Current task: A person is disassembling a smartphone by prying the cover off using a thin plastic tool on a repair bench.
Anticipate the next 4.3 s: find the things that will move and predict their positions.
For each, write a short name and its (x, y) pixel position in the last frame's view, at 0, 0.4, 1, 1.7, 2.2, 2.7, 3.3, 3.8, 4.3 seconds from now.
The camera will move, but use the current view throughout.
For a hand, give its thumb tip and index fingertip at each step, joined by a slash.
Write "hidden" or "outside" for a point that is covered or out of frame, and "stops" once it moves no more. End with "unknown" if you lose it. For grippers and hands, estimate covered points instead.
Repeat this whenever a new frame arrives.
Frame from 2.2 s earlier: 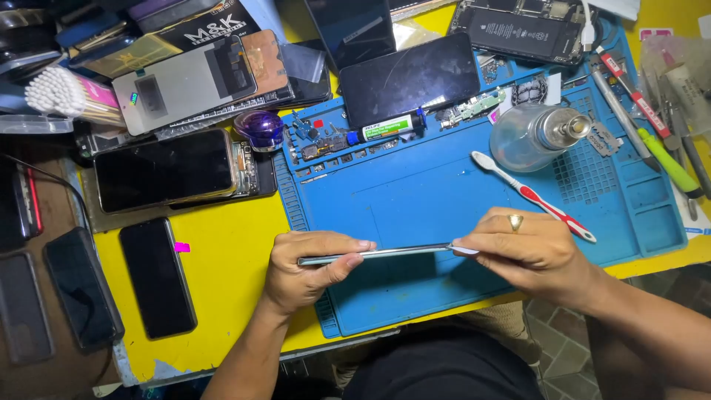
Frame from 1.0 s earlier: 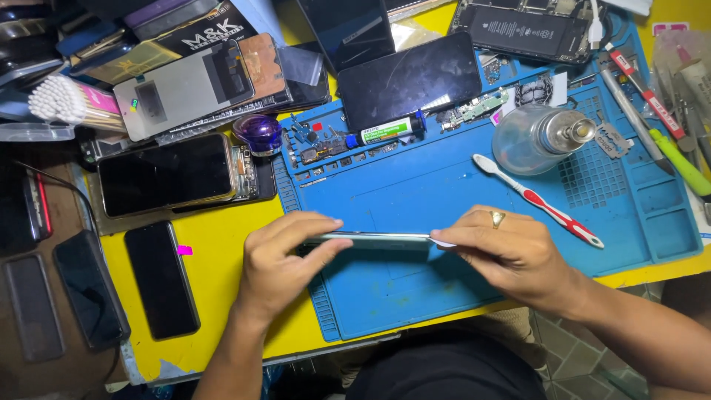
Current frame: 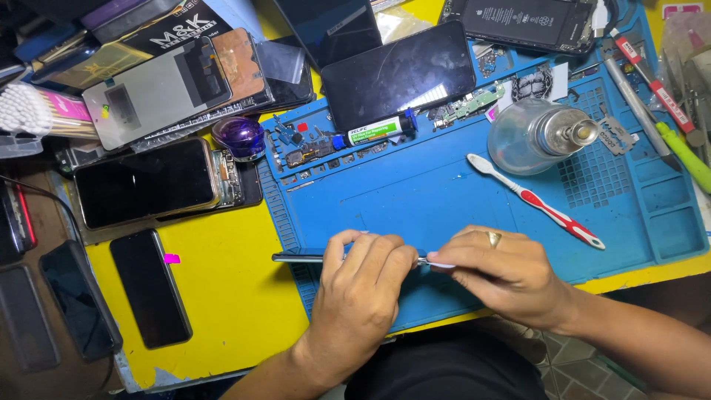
teal smartphone with silver frame: (347, 258) (347, 259) (346, 258) (351, 259) (355, 251) (357, 243) (357, 244) (363, 244) (366, 246)
thin white plastic pry card: (441, 263) (443, 268) (435, 266) (446, 269) (444, 273) (443, 264) (447, 260) (563, 170) (676, 83)
left hand: (403, 254)/(411, 258) (392, 259)/(411, 261) (387, 264)/(408, 265) (388, 267)/(409, 266) (407, 250)/(416, 262) (403, 242)/(416, 250) (418, 249)/(422, 252) (417, 249)/(429, 254) (423, 258)/(433, 261)
right hand: (441, 266)/(432, 258) (446, 267)/(436, 263) (439, 270)/(434, 262) (446, 269)/(438, 264) (449, 271)/(441, 262) (452, 264)/(439, 253) (472, 273)/(440, 251) (565, 221)/(570, 199) (623, 136)/(634, 112)

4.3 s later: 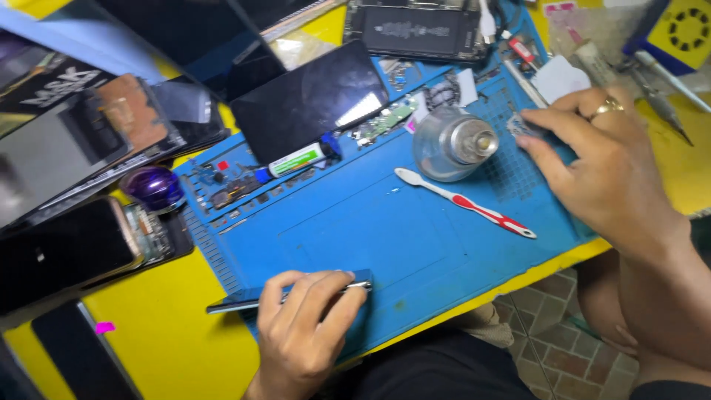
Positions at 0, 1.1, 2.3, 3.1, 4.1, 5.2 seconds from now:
teal smartphone with silver frame: (289, 294) (262, 316) (288, 305) (288, 302) (279, 292) (288, 277)
thin white plastic pry card: (559, 80) (547, 87) (510, 144) stops
double-edge razor blade: (519, 127) (518, 131) (517, 135) (535, 107) (404, 265) (375, 293)
left hand: (347, 296)/(361, 293) (327, 321)/(342, 315) (355, 295)/(360, 304) (346, 296)/(362, 294) (337, 293)/(350, 299) (338, 295)/(351, 290)
right hand: (522, 135)/(527, 113) (530, 145)/(527, 112) (513, 66)/(521, 38) (555, 101)/(548, 103) (408, 282)/(397, 269) (384, 291)/(377, 276)

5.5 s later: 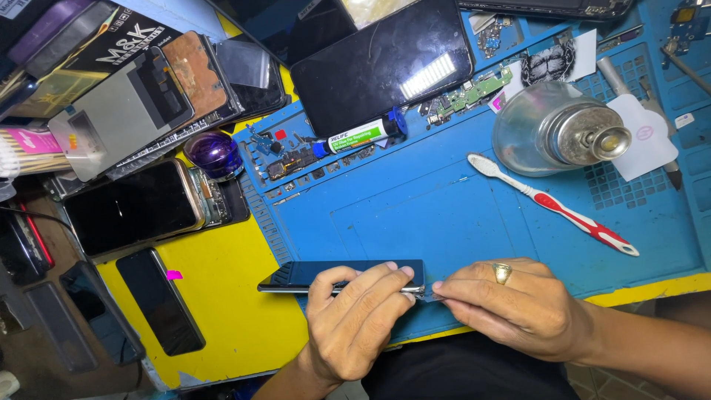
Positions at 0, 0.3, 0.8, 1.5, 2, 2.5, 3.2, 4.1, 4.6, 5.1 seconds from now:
left hand: (394, 312)/(408, 301) (394, 313)/(408, 301) (395, 312)/(409, 301) (401, 310)/(411, 297) (401, 310)/(411, 300) (400, 310)/(410, 303) (403, 307)/(410, 302) (400, 289)/(412, 301) stops
right hand: (445, 302)/(440, 287) (447, 303)/(443, 288) (450, 301)/(443, 286) (440, 300)/(438, 287) (442, 301)/(437, 286) (450, 298)/(443, 283) (446, 299)/(442, 285) (450, 296)/(446, 283) (450, 286)/(441, 272) (442, 287)/(436, 274)

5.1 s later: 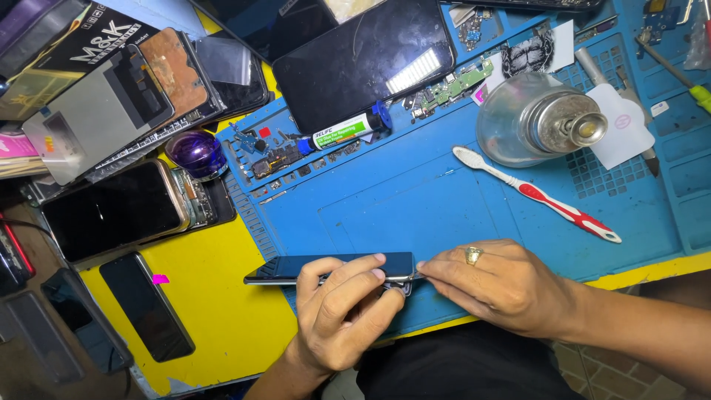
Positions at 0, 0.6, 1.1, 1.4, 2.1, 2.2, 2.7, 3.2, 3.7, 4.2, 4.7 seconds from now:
left hand: (390, 280)/(398, 293) (388, 279)/(397, 291) (417, 282)/(400, 289) (419, 282)/(398, 288) (416, 286)/(400, 290) (415, 286)/(401, 288) (412, 286)/(401, 288) (412, 287)/(401, 288) (411, 288)/(400, 288) (409, 289)/(400, 289) (410, 289)/(379, 292)
right hand: (429, 279)/(422, 267) (431, 275)/(422, 263) (434, 275)/(427, 262) (432, 274)/(427, 263) (438, 267)/(432, 258) (439, 271)/(430, 258) (438, 268)/(431, 258) (433, 273)/(426, 262) (433, 271)/(426, 261) (431, 270)/(426, 260) (435, 282)/(428, 265)

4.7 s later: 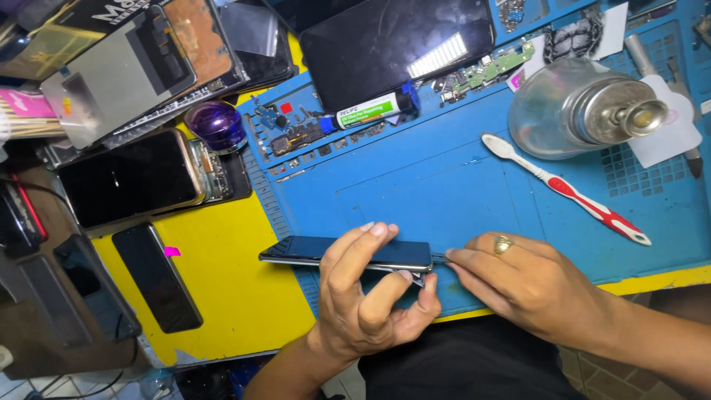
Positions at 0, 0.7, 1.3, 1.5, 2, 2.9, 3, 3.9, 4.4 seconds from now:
teal smartphone with silver frame: (347, 256) (349, 256) (358, 246) (358, 247) (341, 257) (339, 255) (337, 256) (345, 274) (334, 298)
double-edge razor blade: (440, 259) (437, 258) (440, 254) (442, 257) (434, 257) (435, 248) (435, 249) (451, 291) (397, 310)
left hand: (432, 277)/(401, 278) (438, 282)/(432, 286) (439, 261)/(431, 265) (439, 265)/(431, 266) (410, 270)/(416, 264) (404, 264)/(410, 266) (404, 264)/(410, 266) (372, 299)/(379, 305) (409, 300)/(331, 313)
right hand: (455, 273)/(449, 254) (448, 263)/(443, 250) (458, 255)/(451, 244) (456, 258)/(452, 251) (440, 259)/(440, 250) (438, 257)/(438, 252) (439, 258)/(441, 253) (446, 299)/(443, 292) (413, 324)/(409, 325)

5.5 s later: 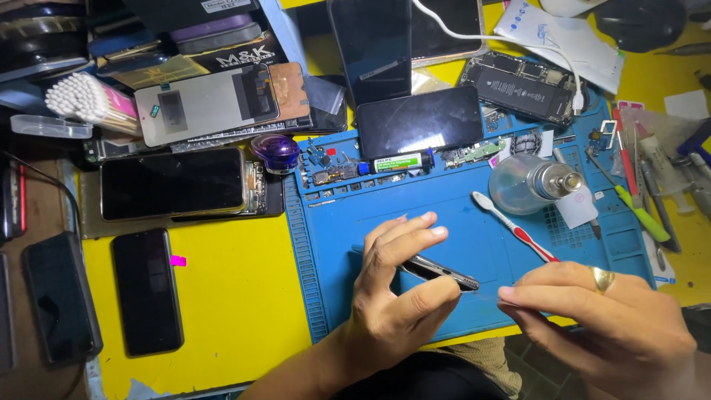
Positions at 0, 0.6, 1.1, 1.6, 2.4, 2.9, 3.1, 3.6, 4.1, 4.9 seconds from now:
teal smartphone with silver frame: (417, 267) (421, 266) (420, 267) (420, 275) (418, 275) (418, 276) (418, 277) (418, 276) (422, 273) (399, 257)
double-edge razor blade: (492, 297) (482, 296) (481, 299) (477, 309) (486, 319) (481, 316) (487, 320) (480, 310) (478, 305) (455, 285)
left hand: (455, 277)/(454, 285) (458, 277)/(454, 286) (456, 279)/(456, 289) (468, 289)/(455, 298) (469, 293)/(455, 308) (465, 292)/(459, 304) (468, 292)/(460, 305) (464, 290)/(455, 306) (466, 284)/(455, 298) (423, 293)/(404, 281)
right hand: (511, 307)/(505, 295) (507, 309)/(495, 292) (506, 312)/(495, 295) (492, 314)/(487, 300) (505, 326)/(492, 305) (496, 315)/(485, 303) (500, 322)/(490, 306) (499, 319)/(486, 300) (492, 310)/(485, 296) (455, 286)/(457, 276)

